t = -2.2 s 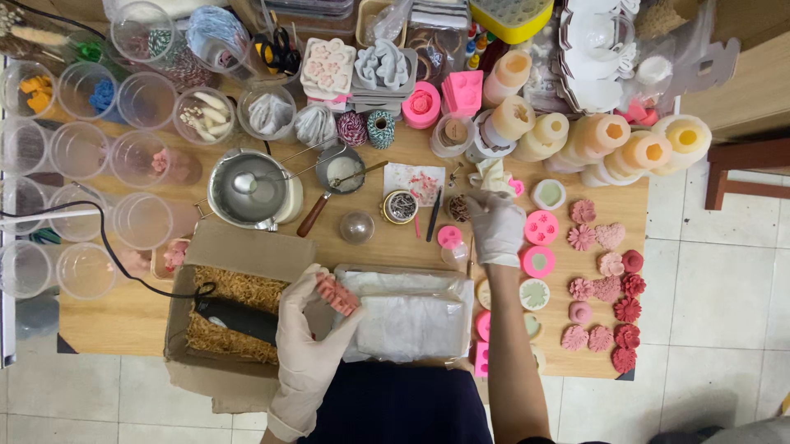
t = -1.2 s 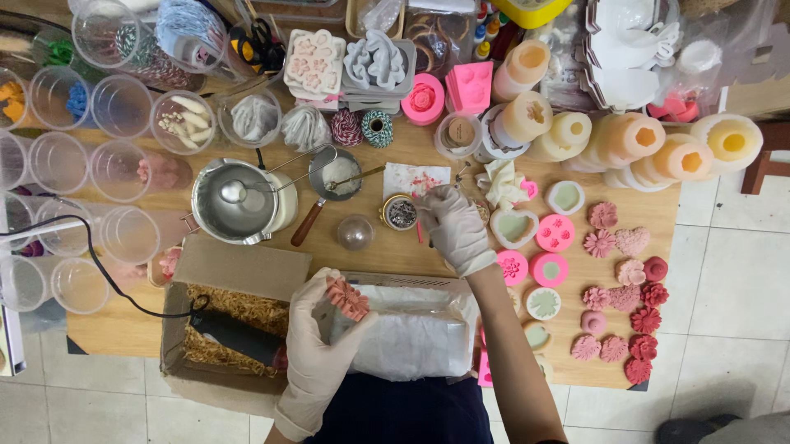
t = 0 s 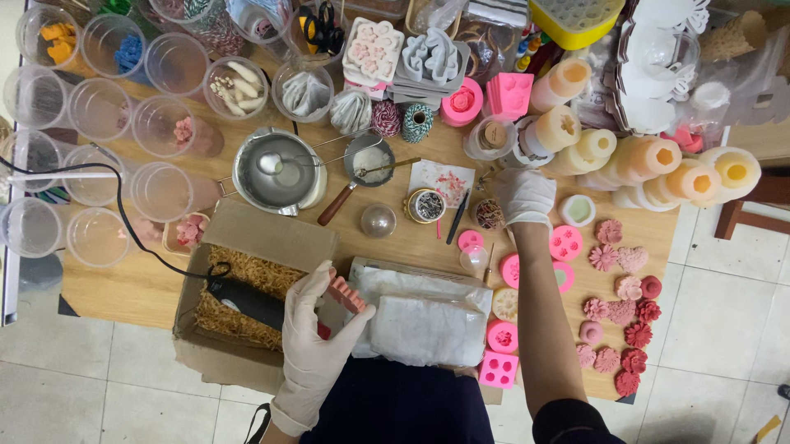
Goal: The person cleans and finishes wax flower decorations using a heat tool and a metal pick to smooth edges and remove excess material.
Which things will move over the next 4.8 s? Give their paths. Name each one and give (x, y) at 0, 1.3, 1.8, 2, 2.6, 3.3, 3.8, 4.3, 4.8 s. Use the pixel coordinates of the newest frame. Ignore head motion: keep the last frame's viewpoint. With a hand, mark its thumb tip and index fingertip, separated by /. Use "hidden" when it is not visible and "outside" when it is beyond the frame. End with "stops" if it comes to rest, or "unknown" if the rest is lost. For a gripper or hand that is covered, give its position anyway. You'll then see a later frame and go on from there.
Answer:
pink wax flower: (347, 295) (420, 281) (417, 306) (416, 310) (426, 316) (430, 322) (427, 311) (426, 307) (429, 301)
small thin metal pick: hidden (464, 301) (424, 319) (423, 321) (431, 326) hidden hidden hidden hidden
left hand: (368, 312)/(327, 273) (383, 280)/(428, 274) (379, 320)/(425, 289) (380, 322)/(426, 290) (391, 329)/(439, 295) (399, 341)/(447, 303) (397, 334)/(430, 292) (392, 330)/(427, 293) (395, 322)/(427, 283)
right hand: (499, 180)/(506, 186) (471, 310)/(479, 302) (431, 334)/(442, 329) (431, 336)/(438, 328) (435, 333)/(461, 331) (438, 328)/(474, 331) (437, 330)/(480, 336) (435, 325)/(483, 334) (433, 319)/(486, 330)

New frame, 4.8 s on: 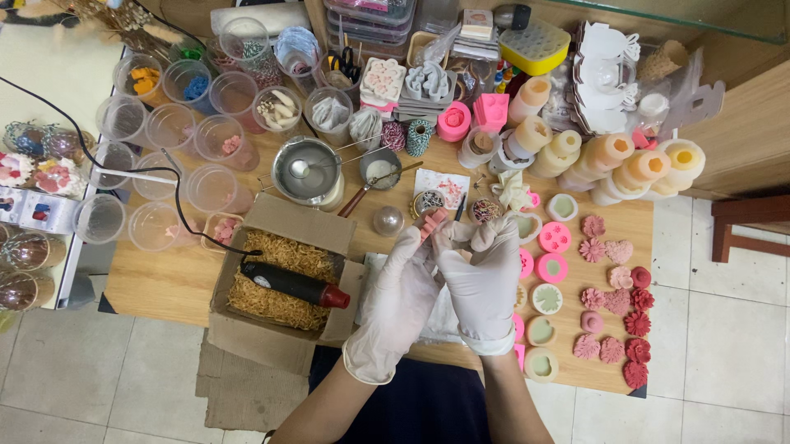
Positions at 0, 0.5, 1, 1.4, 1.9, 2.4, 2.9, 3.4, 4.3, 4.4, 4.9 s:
pink wax flower: (433, 223) (435, 217) (436, 216) (437, 216) (440, 219) (439, 234) (449, 241) (454, 242) (446, 237) stops
left hand: (408, 235)/(432, 216) (409, 229)/(432, 212) (410, 231)/(437, 211) (413, 231)/(434, 209) (419, 236)/(436, 209) (436, 266)/(435, 216) (448, 272)/(443, 223) (450, 268)/(447, 222) (418, 255)/(445, 222) stops
right hand: (438, 242)/(479, 241) (438, 234)/(481, 236) (442, 231)/(483, 237) (443, 231)/(484, 238) (441, 235)/(477, 236) (453, 262)/(463, 244) (461, 262)/(469, 251) (469, 266)/(473, 252) (450, 260)/(466, 253) (453, 255)/(465, 250) (452, 256)/(462, 247)

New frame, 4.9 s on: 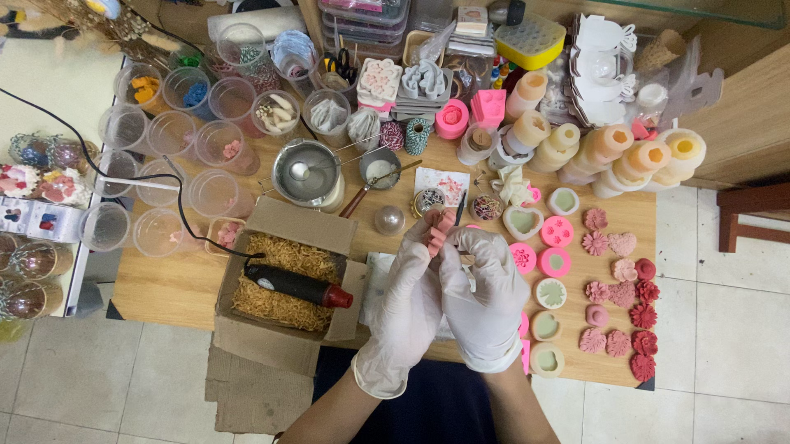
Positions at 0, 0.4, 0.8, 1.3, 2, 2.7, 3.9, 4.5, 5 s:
pink wax flower: (439, 232) (441, 236) (441, 235) (442, 236) (442, 236) (443, 235) (452, 262) (407, 230) (425, 239)
small thin metal pick: hidden hidden hidden hidden hidden hidden hidden (418, 241) (432, 256)
left hand: (416, 252)/(436, 214) (429, 258)/(443, 219) (421, 255)/(438, 217) (417, 257)/(440, 216) (421, 253)/(444, 219) (420, 256)/(445, 222) (473, 301)/(433, 239) (366, 230)/(407, 217) (402, 263)/(419, 221)
right hand: (447, 250)/(456, 241) (450, 253)/(459, 243) (450, 252)/(457, 245) (448, 250)/(455, 245) (450, 250)/(459, 244) (450, 249)/(459, 244) (466, 261)/(486, 235) (416, 285)/(452, 235) (422, 268)/(449, 252)

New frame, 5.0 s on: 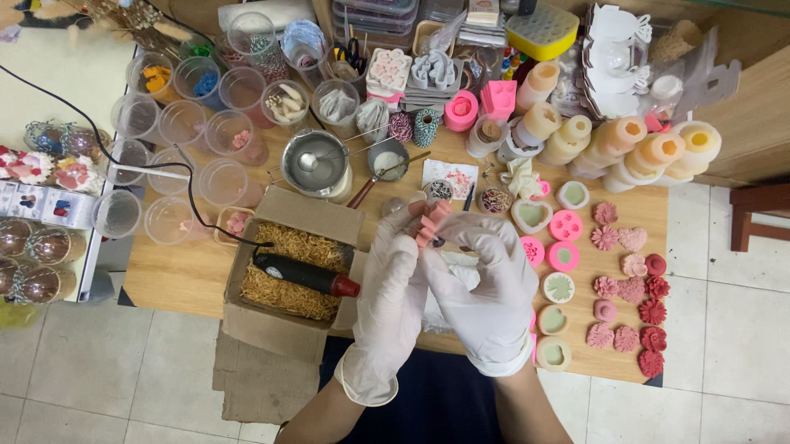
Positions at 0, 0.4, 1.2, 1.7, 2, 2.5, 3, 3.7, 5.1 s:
pink wax flower: (430, 223) (431, 227) (419, 238) (423, 270) (427, 272) (441, 267) (411, 224) (421, 246) (427, 281)
left hand: (406, 247)/(424, 206) (401, 254)/(425, 208) (407, 259)/(407, 214) (444, 305)/(403, 240) (447, 314)/(400, 244) (465, 305)/(420, 240) (380, 233)/(408, 214) (436, 268)/(439, 259) (436, 297)/(435, 264)
right hand: (427, 254)/(453, 236) (424, 262)/(447, 244) (432, 263)/(446, 245) (437, 283)/(448, 260) (437, 291)/(448, 263) (450, 280)/(461, 256) (436, 250)/(437, 242) (452, 274)/(450, 271) (502, 176)/(505, 177)

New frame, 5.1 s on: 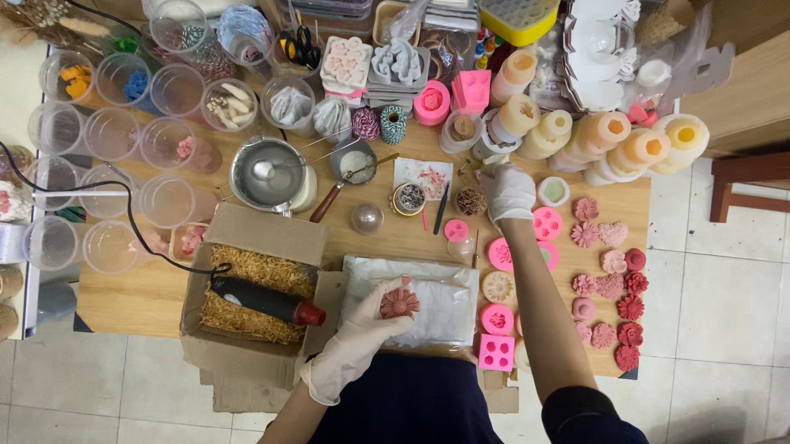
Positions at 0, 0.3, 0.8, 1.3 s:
pink wax flower: (399, 303) (397, 296) (402, 273) (415, 247)
left hand: (409, 322)/(408, 283) (407, 316)/(408, 277) (391, 285)/(407, 260) (371, 242)/(442, 236)
right hand: (480, 174)/(484, 174) (464, 169)/(470, 173) (480, 187)/(475, 169) (492, 261)/(498, 245)

